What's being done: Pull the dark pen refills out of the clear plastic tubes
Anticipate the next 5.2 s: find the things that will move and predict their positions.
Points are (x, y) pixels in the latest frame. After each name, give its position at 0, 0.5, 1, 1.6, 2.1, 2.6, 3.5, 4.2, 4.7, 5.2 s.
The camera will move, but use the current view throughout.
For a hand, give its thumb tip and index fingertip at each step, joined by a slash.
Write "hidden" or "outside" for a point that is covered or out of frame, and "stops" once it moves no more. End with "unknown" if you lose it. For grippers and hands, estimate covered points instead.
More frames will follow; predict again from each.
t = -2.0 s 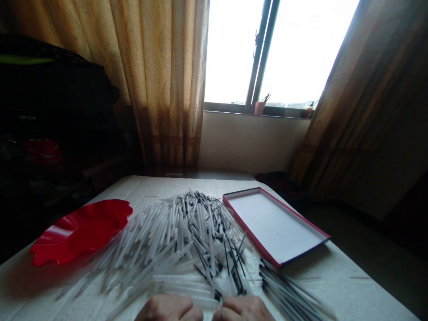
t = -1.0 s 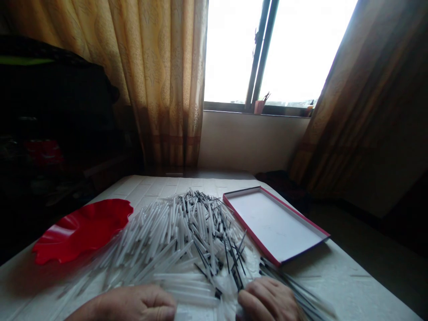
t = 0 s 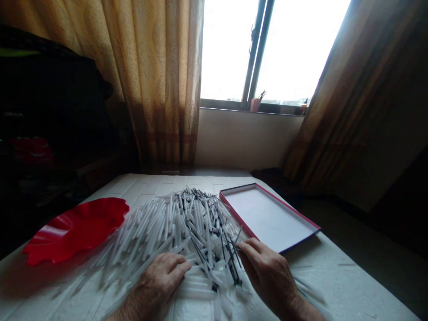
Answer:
clear plastic tube: hidden hidden (289, 274) (195, 289) (193, 295) (191, 302) (190, 295) (190, 288) (193, 283) (197, 278)
dark pen refill: hidden hidden (289, 274) (195, 289) (193, 295) (191, 302) (191, 295) (191, 288) (196, 282) (198, 277)
small black pen cap: hidden hidden hidden (182, 270) hidden hidden (212, 285) (214, 278) (217, 274) (221, 267)
left hand: (175, 271)/(191, 267) (182, 285)/(194, 278) (183, 282)/(195, 277) (189, 302)/(194, 270) unknown
right hand: (241, 249)/(236, 250) (283, 264)/(279, 268) (297, 271)/(291, 278) (215, 318)/(207, 320) (215, 281)/(209, 291) (214, 285)/(215, 304) (217, 287)/(210, 286) (220, 281)/(211, 281) (222, 276)/(214, 275) (225, 270)/(217, 270)

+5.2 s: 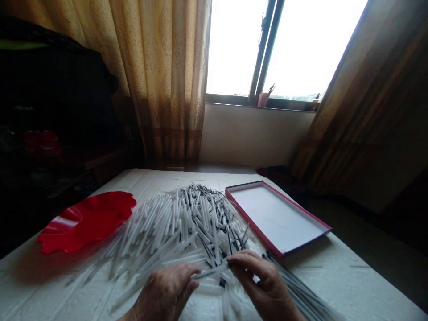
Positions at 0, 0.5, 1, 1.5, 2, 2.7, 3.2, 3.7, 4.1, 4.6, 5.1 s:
clear plastic tube: (205, 273) (206, 273) (207, 272) (208, 274) (210, 275) (198, 256) (196, 280) (196, 277) (207, 298) (214, 307) (202, 273)
dark pen refill: (206, 272) (207, 272) (209, 271) (210, 273) (212, 274) (232, 244) hidden hidden hidden hidden hidden
small black pen cap: (229, 263) (230, 262) (232, 261) (242, 285) (241, 290) stops
left hand: (198, 286)/(199, 278) (194, 279)/(192, 289) (196, 280)/(189, 294) (195, 284)/(194, 289) (196, 285)/(196, 289) (189, 284)/(204, 271) (190, 280)/(202, 254) (199, 295)/(210, 271) (195, 290)/(200, 283) (204, 304)/(194, 315) (187, 319)/outside
right hand: (233, 266)/(225, 266) (231, 263)/(226, 264) (236, 264)/(229, 263) (249, 291)/(243, 293) (235, 269)/(232, 276) (246, 255)/(241, 256) (230, 279)/(224, 284) unknown

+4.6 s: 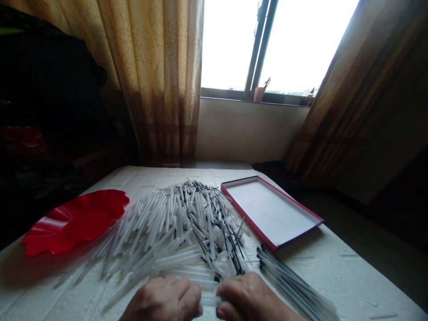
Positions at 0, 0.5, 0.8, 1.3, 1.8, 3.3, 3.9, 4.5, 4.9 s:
clear plastic tube: (209, 301) (197, 269) (191, 253) (191, 249) hidden hidden hidden hidden hidden
left hand: (199, 300)/(189, 310) (180, 316)/outside (184, 260)/(191, 259) (178, 260)/(191, 255) (181, 270)/(192, 261) (188, 279)/(192, 271) (188, 278)/(191, 274) (189, 277)/(190, 274) (189, 277)/(189, 270)
right hand: (212, 304)/(225, 316) (237, 288)/(232, 284) (233, 258)/(225, 254) (254, 237)/(245, 234) (268, 258)/(263, 257) (230, 256)/(231, 265) (230, 260)/(229, 266) (231, 259)/(232, 268) (233, 257)/(234, 266)

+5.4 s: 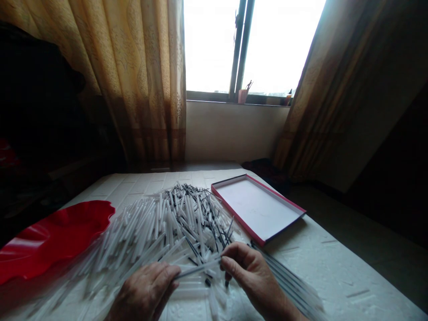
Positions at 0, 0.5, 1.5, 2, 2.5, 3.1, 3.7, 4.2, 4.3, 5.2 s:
clear plastic tube: (197, 269) (196, 268) (196, 270) (195, 271) (196, 273) (195, 274) (193, 277) (195, 278) (195, 278) (196, 282)
dark pen refill: (197, 269) (196, 268) (196, 270) (195, 271) (196, 273) (195, 274) (193, 277) (195, 278) (195, 278) (196, 282)
small black pen cap: (221, 259) (222, 258) (222, 261) (220, 262) (219, 264) (218, 265) (236, 270) (248, 274) hidden hidden
left hand: (175, 285)/(180, 273) (175, 285)/(179, 273) (177, 288)/(179, 277) (176, 287)/(180, 273) (178, 289)/(183, 277) (175, 285)/(180, 280) (178, 286)/(182, 279) (178, 288)/(182, 281) stops
right hand: (218, 258)/(222, 267) (218, 258)/(223, 264) (217, 260)/(221, 266) (215, 263)/(220, 268) (214, 266)/(219, 271) (215, 269)/(218, 271) (243, 260)/(243, 269) (248, 265)/(247, 272) (240, 261)/(240, 270) (218, 287)/(220, 306)

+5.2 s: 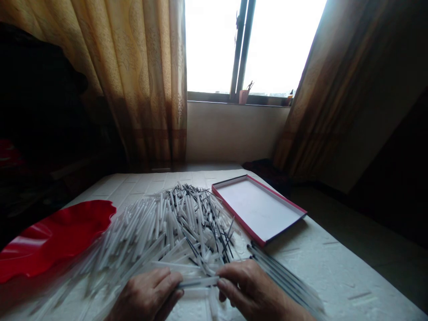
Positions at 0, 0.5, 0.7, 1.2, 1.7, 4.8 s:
clear plastic tube: (197, 282) (197, 282) (197, 279) (196, 268) (195, 275) (181, 278)
dark pen refill: (197, 282) (199, 282) (202, 279) (246, 217) (224, 235) hidden
left hand: (178, 290)/(183, 282) (179, 288)/(184, 280) (178, 286)/(184, 280) (176, 286)/(182, 274) (175, 278)/(182, 273) unknown
right hand: (218, 287)/(220, 306) (216, 280)/(222, 306) (223, 274)/(232, 300) (272, 221)/(264, 222) (239, 245)/(230, 240) (244, 278)/(245, 286)

